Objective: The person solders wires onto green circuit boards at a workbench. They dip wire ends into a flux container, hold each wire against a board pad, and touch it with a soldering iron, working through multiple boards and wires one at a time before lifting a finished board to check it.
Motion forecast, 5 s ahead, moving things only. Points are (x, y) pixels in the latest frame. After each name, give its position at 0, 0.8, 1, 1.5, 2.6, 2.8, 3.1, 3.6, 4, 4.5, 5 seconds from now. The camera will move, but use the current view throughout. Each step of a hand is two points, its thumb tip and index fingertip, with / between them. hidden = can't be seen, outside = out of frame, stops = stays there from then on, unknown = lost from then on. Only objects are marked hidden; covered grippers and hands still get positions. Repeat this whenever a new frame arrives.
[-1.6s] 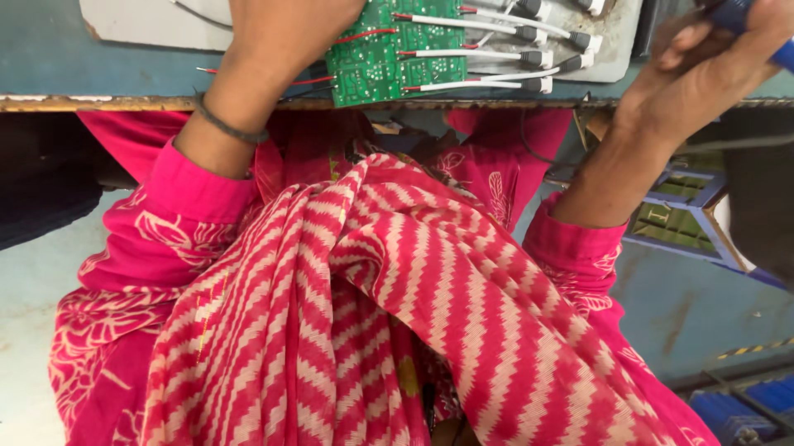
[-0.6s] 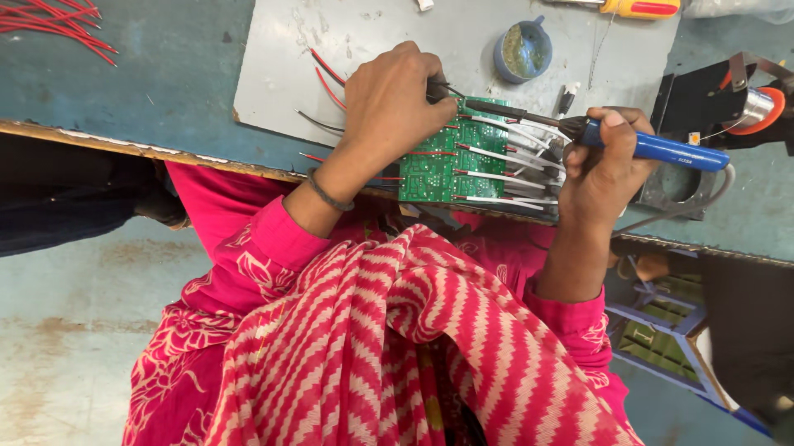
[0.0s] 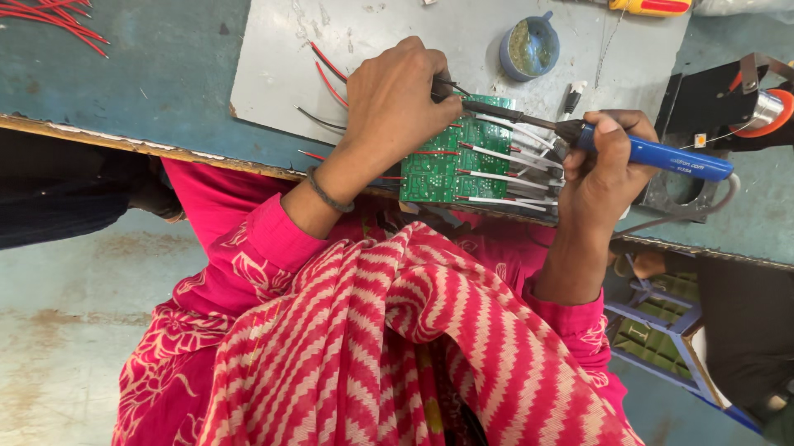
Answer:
blue soldering iron: (595, 139) (619, 147) (623, 161) (626, 181) (612, 180) (600, 178) (588, 179) (581, 184) (590, 193) (578, 190) (580, 190)
short black wire: (444, 84) (446, 86) (446, 87) (422, 91) stops
short black wire: hidden hidden hidden (429, 75) (430, 131) stops
left hand: (451, 101)/(435, 89) (454, 102)/(435, 92) (450, 102)/(434, 91) (417, 73)/(423, 70) (451, 130)/(442, 127) (451, 130)/(441, 127) (447, 132)/(437, 130) stops
right hand: (611, 120)/(601, 125) (642, 133)/(628, 136) (653, 153)/(640, 153) (653, 177)/(637, 178) (636, 172)/(616, 180) (625, 170)/(607, 176) (605, 168)/(593, 174) (595, 172)/(586, 178) (600, 182)/(597, 188) (589, 179)/(584, 181) (593, 180)/(587, 183)

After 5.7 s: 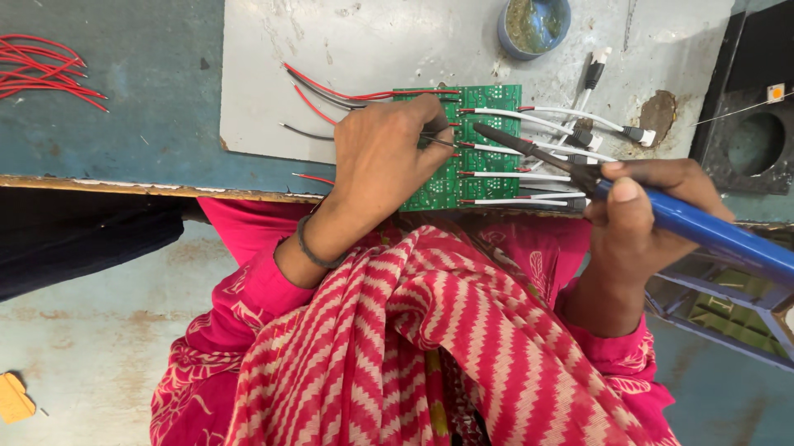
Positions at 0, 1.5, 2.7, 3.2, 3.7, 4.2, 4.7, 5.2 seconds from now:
blue soldering iron: (614, 192) (709, 149) (770, 168) (634, 180) (637, 179) (634, 176) (622, 179) (648, 178)
right hand: (626, 179)/(617, 179) (733, 142)/(727, 136) outside/(781, 153) (652, 170)/(647, 159) (654, 170)/(644, 161) (653, 170)/(644, 160) (638, 169)/(634, 161) (670, 173)/(657, 161)

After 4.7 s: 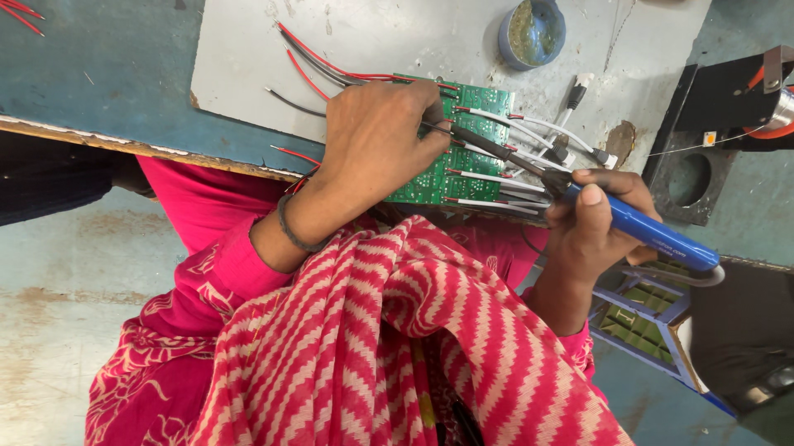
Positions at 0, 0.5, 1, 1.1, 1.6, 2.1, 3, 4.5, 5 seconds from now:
blue soldering iron: (581, 196) (602, 198) (588, 189) (586, 189) (617, 216) (610, 239) (569, 227) (560, 237) (545, 244)
short black wire: (427, 125) (428, 123) (426, 123) (426, 122) (407, 113) hidden hidden hidden hidden
short black wire: hidden hidden hidden hidden hidden (377, 151) (419, 166) (425, 161) (428, 160)
left hand: (440, 128)/(429, 119) (440, 126)/(430, 115) (440, 127)/(431, 116) (440, 127)/(431, 116) (404, 122)/(407, 112) (420, 135)/(424, 127) (435, 167)/(430, 159) (431, 162)/(423, 157) (427, 162)/(420, 156)
right hand: (596, 188)/(591, 181) (622, 195)/(611, 184) (604, 182)/(601, 175) (607, 182)/(602, 175) (644, 216)/(624, 209) (636, 240)/(617, 232) (586, 225)/(578, 220) (572, 232)/(566, 229) (547, 233)/(545, 228)

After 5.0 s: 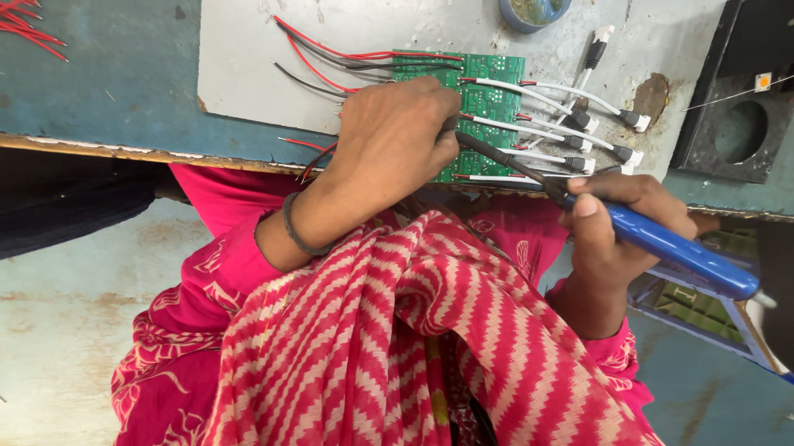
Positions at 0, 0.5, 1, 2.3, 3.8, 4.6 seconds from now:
blue soldering iron: (589, 207) (604, 199) (598, 201) (754, 100) (619, 190) (611, 240)
short black wire: (444, 129) (442, 130) (441, 129) (435, 138) (439, 132) (403, 141)
left hand: (444, 132)/(435, 126) (447, 132)/(437, 126) (446, 133)/(438, 127) (452, 136)/(441, 131) (445, 132)/(432, 129) (421, 143)/(406, 141)
right hand: (590, 194)/(588, 189) (614, 189)/(603, 187) (613, 195)/(610, 185) (776, 77)/(763, 78) (640, 184)/(632, 177) (631, 241)/(623, 224)

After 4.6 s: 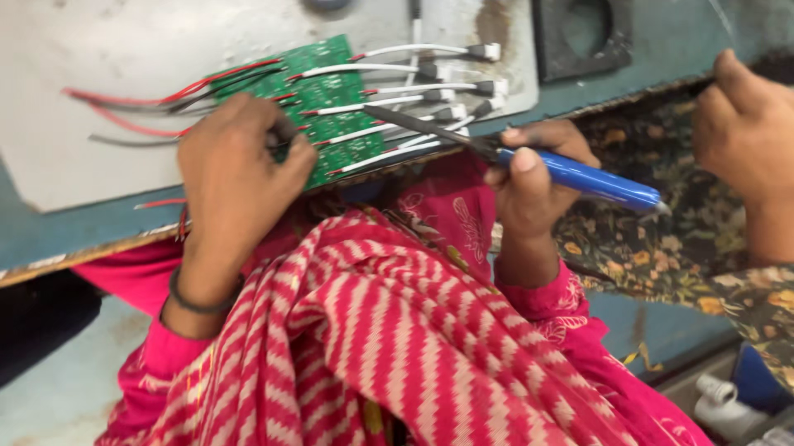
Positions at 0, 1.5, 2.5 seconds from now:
blue soldering iron: (515, 159) (511, 165) (626, 165)
short black wire: (278, 144) (251, 153) (248, 157)
left hand: (298, 139)/(282, 143) (278, 147)/(266, 145) (280, 143)/(265, 144)
right hand: (529, 153)/(522, 139) (520, 160)/(509, 145) (641, 155)/(639, 136)

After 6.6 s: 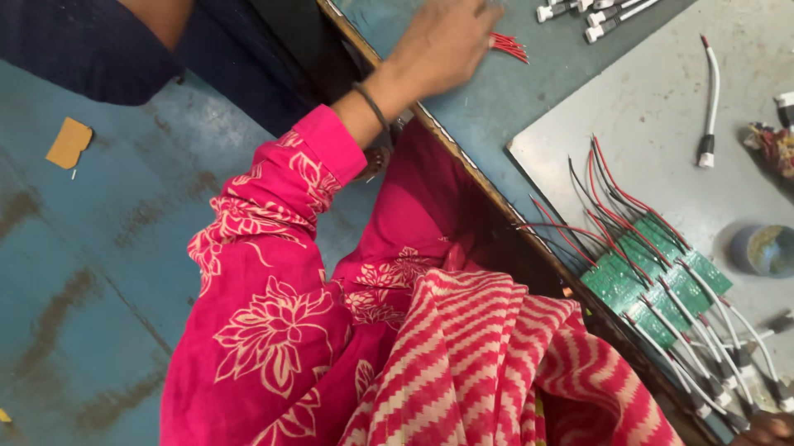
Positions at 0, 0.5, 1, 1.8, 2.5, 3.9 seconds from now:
bundle of red and black wires: hidden hidden outside (504, 244) (397, 272) (396, 259)

